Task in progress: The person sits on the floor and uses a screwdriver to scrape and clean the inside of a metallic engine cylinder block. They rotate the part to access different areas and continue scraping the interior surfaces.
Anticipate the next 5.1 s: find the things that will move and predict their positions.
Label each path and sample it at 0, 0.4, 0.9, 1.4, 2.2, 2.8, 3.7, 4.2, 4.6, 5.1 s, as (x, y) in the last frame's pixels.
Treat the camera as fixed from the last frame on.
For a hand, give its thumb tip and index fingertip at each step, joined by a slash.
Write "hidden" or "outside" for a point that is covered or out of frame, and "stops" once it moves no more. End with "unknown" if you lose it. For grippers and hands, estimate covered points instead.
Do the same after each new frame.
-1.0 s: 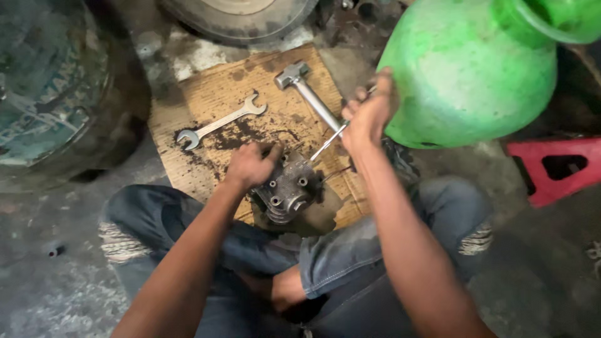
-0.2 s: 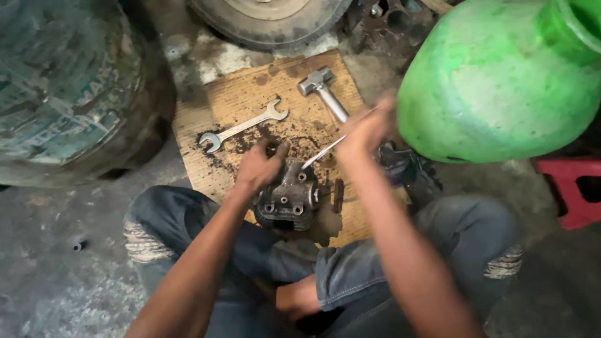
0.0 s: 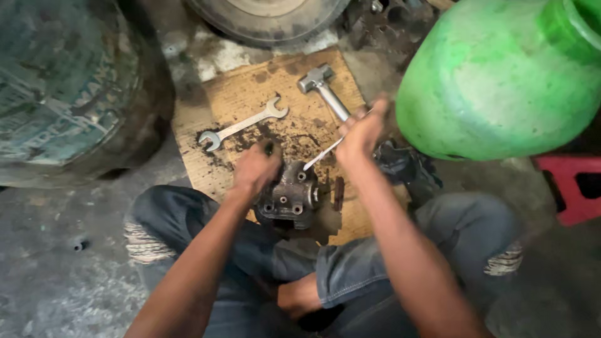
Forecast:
long screwdriver with dark handle: (338, 143) (348, 131) (330, 136) (321, 154) (334, 135) (313, 120) (297, 139) (292, 143) (291, 150) (297, 126)
left hand: (275, 147)/(266, 143) (273, 149)/(267, 150) (272, 144)/(266, 147) (273, 140)/(267, 146) (271, 147)/(261, 152) (271, 146)/(261, 153) (270, 143)/(262, 152) (268, 142)/(260, 148) (267, 142)/(263, 144) (264, 143)/(261, 149)
right hand: (376, 103)/(367, 105) (380, 99)/(368, 110) (364, 98)/(358, 104) (366, 90)/(358, 100) (370, 89)/(365, 93) (320, 77)/(315, 91) (303, 87)/(305, 109) (302, 80)/(303, 105) (309, 66)/(304, 79) (308, 58)/(307, 81)

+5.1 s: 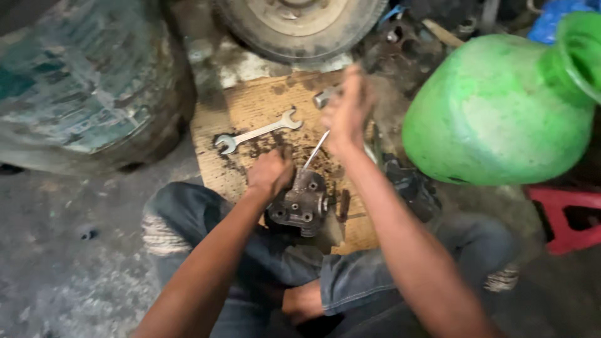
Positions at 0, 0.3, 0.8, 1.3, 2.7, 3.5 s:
long screwdriver with dark handle: (326, 135) (334, 132) (321, 156) (334, 144) (356, 162) (368, 152)
right hand: (345, 76)/(340, 96) (346, 79)/(342, 97) (339, 95)/(335, 111) (345, 98)/(344, 113) (366, 127)/(370, 132) (351, 123)/(350, 129)

